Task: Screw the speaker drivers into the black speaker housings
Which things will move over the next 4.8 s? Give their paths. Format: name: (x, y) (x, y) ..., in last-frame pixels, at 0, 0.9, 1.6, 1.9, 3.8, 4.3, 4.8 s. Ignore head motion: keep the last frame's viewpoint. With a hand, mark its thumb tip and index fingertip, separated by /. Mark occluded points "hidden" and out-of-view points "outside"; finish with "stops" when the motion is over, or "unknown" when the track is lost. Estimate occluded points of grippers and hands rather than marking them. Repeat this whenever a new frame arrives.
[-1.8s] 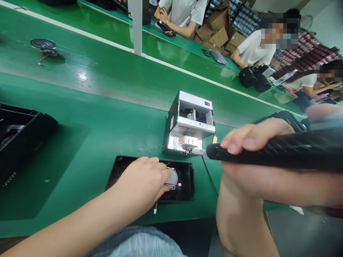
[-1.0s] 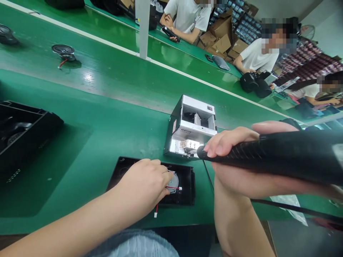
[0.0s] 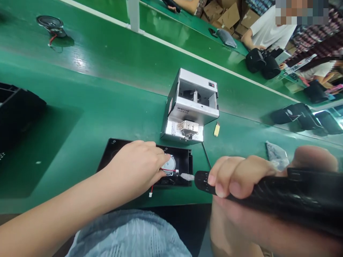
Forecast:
black electric screwdriver: (287, 196) (246, 191) (235, 213) (238, 219) (257, 144) (236, 138) (235, 131)
right hand: outside/(307, 148) (291, 205)/(244, 159) (223, 201)/(211, 183) (218, 194)/(214, 183) unknown

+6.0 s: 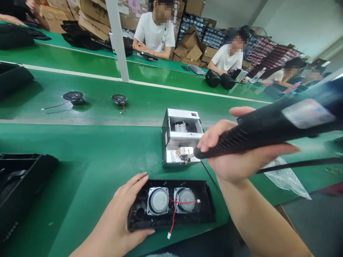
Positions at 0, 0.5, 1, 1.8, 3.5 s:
black electric screwdriver: (276, 125) (236, 116) (237, 151) (238, 218) (267, 148)
black speaker housing with two drivers: (171, 204) (171, 203) (169, 208) (165, 208) (176, 201)
left hand: (145, 218)/(146, 179) (147, 219)/(147, 178) (154, 217)/(150, 177) (158, 217)/(153, 175) (160, 210)/(160, 199)
right hand: (322, 140)/(232, 113) (266, 130)/(208, 107) unknown

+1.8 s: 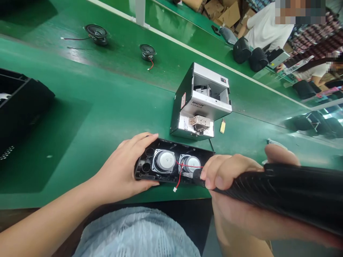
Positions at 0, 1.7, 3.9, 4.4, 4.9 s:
black electric screwdriver: (281, 191) outside (313, 64) (310, 96) (310, 108)
black speaker housing with two drivers: (176, 163) (198, 156) (188, 154) stops
left hand: (156, 175)/(157, 136) (160, 169)/(163, 159) (158, 165)/(168, 161) stops

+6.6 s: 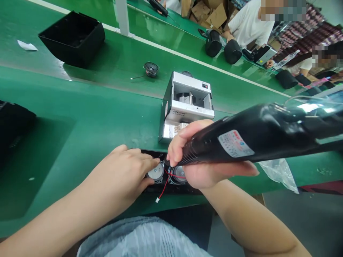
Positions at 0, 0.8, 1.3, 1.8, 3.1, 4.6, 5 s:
black electric screwdriver: (241, 138) hidden (341, 79) (312, 67) (293, 202) (227, 220) (224, 237)
left hand: (149, 178)/(158, 166) (151, 171)/(155, 177) (166, 187)/(174, 191) (162, 161)/(162, 169) (156, 173)/(164, 164) (159, 176)/(160, 168) (157, 176)/(160, 168)

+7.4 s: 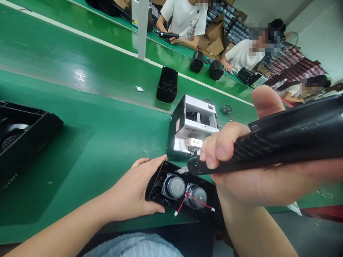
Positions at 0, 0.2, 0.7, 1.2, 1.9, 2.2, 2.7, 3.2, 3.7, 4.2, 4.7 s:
black electric screwdriver: (276, 139) (252, 135) (224, 138) (254, 128) (295, 115) (285, 134) (235, 131) (212, 135) (209, 143) (225, 152) (226, 164)
left hand: (164, 210)/(168, 156) (165, 211)/(169, 156) (165, 214)/(169, 155) (166, 177)/(165, 184) (177, 163)/(179, 170) (187, 113)/(186, 117) (161, 158)/(170, 135) (163, 217)/(172, 155) (164, 214)/(172, 155) (164, 215)/(171, 157) (163, 211)/(168, 156)

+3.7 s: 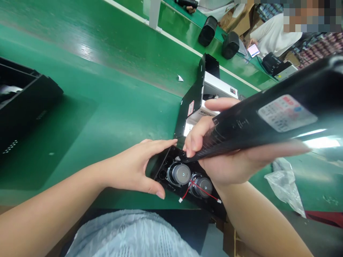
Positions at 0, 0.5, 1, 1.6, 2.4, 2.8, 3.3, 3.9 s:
black electric screwdriver: (263, 119) (284, 138) (267, 156) hidden hidden hidden hidden hidden
black speaker housing with two drivers: (190, 182) (190, 182) (191, 179) (197, 179) (195, 181) (195, 180) (195, 181) (197, 180)
left hand: (166, 199)/(180, 141) (166, 200)/(178, 143) (165, 196)/(174, 142) (171, 193)/(178, 141) (174, 200)/(183, 143) (175, 200)/(185, 145) (175, 197)/(183, 142) (173, 170)/(172, 173)

